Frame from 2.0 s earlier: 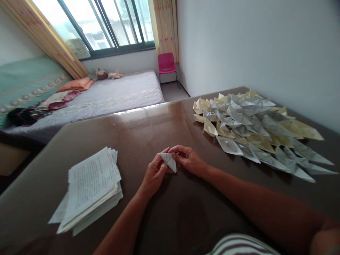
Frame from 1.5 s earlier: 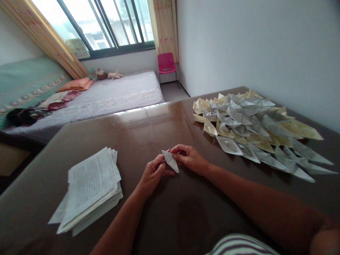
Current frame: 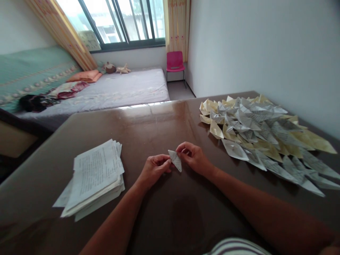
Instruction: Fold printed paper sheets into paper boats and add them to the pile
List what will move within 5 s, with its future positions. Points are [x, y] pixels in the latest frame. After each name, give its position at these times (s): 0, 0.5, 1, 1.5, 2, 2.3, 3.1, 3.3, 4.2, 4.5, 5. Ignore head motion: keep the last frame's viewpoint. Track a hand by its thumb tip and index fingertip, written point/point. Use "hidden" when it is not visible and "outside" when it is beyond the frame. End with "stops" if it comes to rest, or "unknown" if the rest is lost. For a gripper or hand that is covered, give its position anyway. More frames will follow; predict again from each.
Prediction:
left hand: [175, 161]/[175, 162] [176, 164]/[176, 164] [177, 162]/[175, 157] [172, 160]/[172, 154] [169, 160]/[170, 158] [169, 162]/[171, 161] [174, 165]/[174, 157] [174, 165]/[174, 156] [173, 165]/[174, 157] [171, 167]/[174, 159] [170, 161]/[170, 150]
right hand: [177, 153]/[177, 154] [175, 160]/[169, 154] [179, 161]/[169, 151] [179, 159]/[170, 149] [181, 158]/[174, 154] [180, 159]/[176, 158] [176, 164]/[173, 156] [178, 163]/[172, 154] [177, 162]/[173, 153] [178, 168]/[172, 161] [177, 161]/[174, 151]

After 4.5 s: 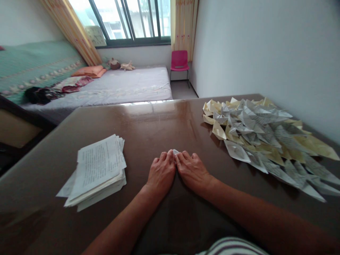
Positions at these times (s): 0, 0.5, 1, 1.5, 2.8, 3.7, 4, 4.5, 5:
left hand: [173, 165]/[175, 157] [172, 159]/[172, 148] [171, 155]/[173, 155] [171, 155]/[173, 155] [172, 158]/[174, 155] [171, 153]/[169, 153] [170, 152]/[167, 146] [175, 157]/[175, 156] [172, 154]/[172, 154]
right hand: [179, 166]/[174, 159] [179, 159]/[176, 149] [179, 154]/[178, 156] [179, 152]/[179, 154] [185, 143]/[187, 146] [181, 151]/[181, 151] [180, 152]/[181, 150] [178, 157]/[180, 155] [181, 152]/[181, 152]

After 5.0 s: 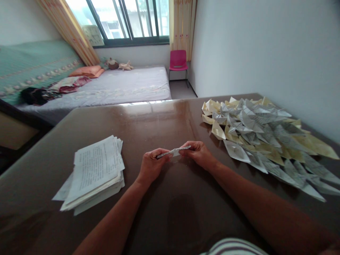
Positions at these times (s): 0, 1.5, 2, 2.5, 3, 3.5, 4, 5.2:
small white printed paper boat: [175, 152] [174, 151] [176, 154] [174, 155] [290, 145] [290, 152] [288, 173] [288, 173]
left hand: [172, 155]/[171, 155] [165, 153]/[169, 154] [167, 157]/[173, 156] [169, 154]/[172, 151] [166, 152]/[167, 145] [167, 156]/[169, 153] [106, 179]/[101, 173] [112, 163]/[110, 156]
right hand: [180, 152]/[181, 153] [186, 148]/[183, 148] [180, 152]/[179, 149] [174, 152]/[175, 154] [274, 138]/[274, 139] [279, 143]/[274, 142] [210, 191]/[206, 187] [214, 195]/[210, 192]

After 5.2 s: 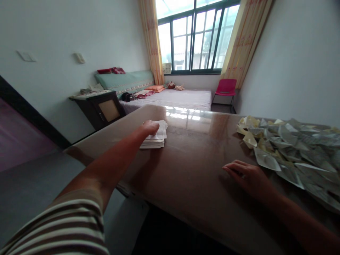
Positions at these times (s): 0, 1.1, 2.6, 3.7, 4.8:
left hand: [161, 131]/[160, 128] [154, 133]/[157, 134] [154, 133]/[157, 134] [153, 132]/[155, 136] [153, 135]/[154, 137]
right hand: [227, 171]/[225, 172] [161, 141]/[157, 135] [162, 134]/[161, 135] [159, 133]/[160, 135] [157, 135]/[161, 135]

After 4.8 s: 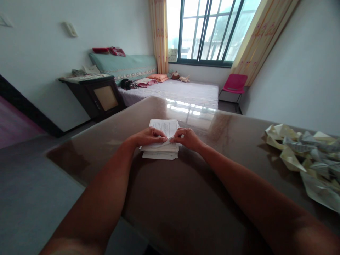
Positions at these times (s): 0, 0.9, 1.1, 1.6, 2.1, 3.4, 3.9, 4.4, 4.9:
white printed paper sheet: [163, 132] [166, 131] [166, 129] [223, 153] [230, 155] [224, 153] stops
left hand: [166, 141]/[166, 143] [166, 136]/[165, 136] [167, 130]/[165, 132] [199, 175]/[213, 156] [220, 165]/[219, 168] [217, 156]/[219, 154] [225, 177]/[232, 164] [219, 173]/[230, 164] [210, 165]/[217, 164]
right hand: [170, 141]/[175, 141] [176, 129]/[179, 132] [178, 127]/[179, 128] [238, 169]/[234, 169] [249, 165]/[245, 166] [238, 156]/[234, 155] [240, 155]/[235, 154] [235, 167]/[231, 167] [239, 168]/[238, 171]

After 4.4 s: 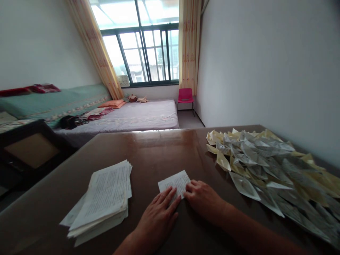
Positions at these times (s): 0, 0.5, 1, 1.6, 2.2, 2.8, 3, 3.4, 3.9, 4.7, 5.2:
white printed paper sheet: [174, 185] [175, 187] [174, 185] [177, 184] [176, 192] [177, 193] [177, 192] [176, 190] [177, 189] stops
left hand: [175, 214]/[182, 197] [167, 207]/[174, 200] [166, 201]/[172, 196] [164, 196]/[170, 190] [171, 205]/[175, 201] [171, 208]/[176, 205] [170, 206]/[174, 205] [169, 205]/[172, 207] [165, 208]/[171, 207] [163, 208]/[169, 202] [177, 224]/[180, 195]
right hand: [188, 199]/[185, 199] [191, 198]/[191, 200] [181, 198]/[177, 195] [186, 191]/[184, 190] [188, 202]/[184, 203] [189, 205]/[185, 206] [187, 203]/[185, 202] [185, 196]/[185, 197] [184, 189]/[184, 186] [180, 184]/[186, 185] [181, 183]/[180, 176]

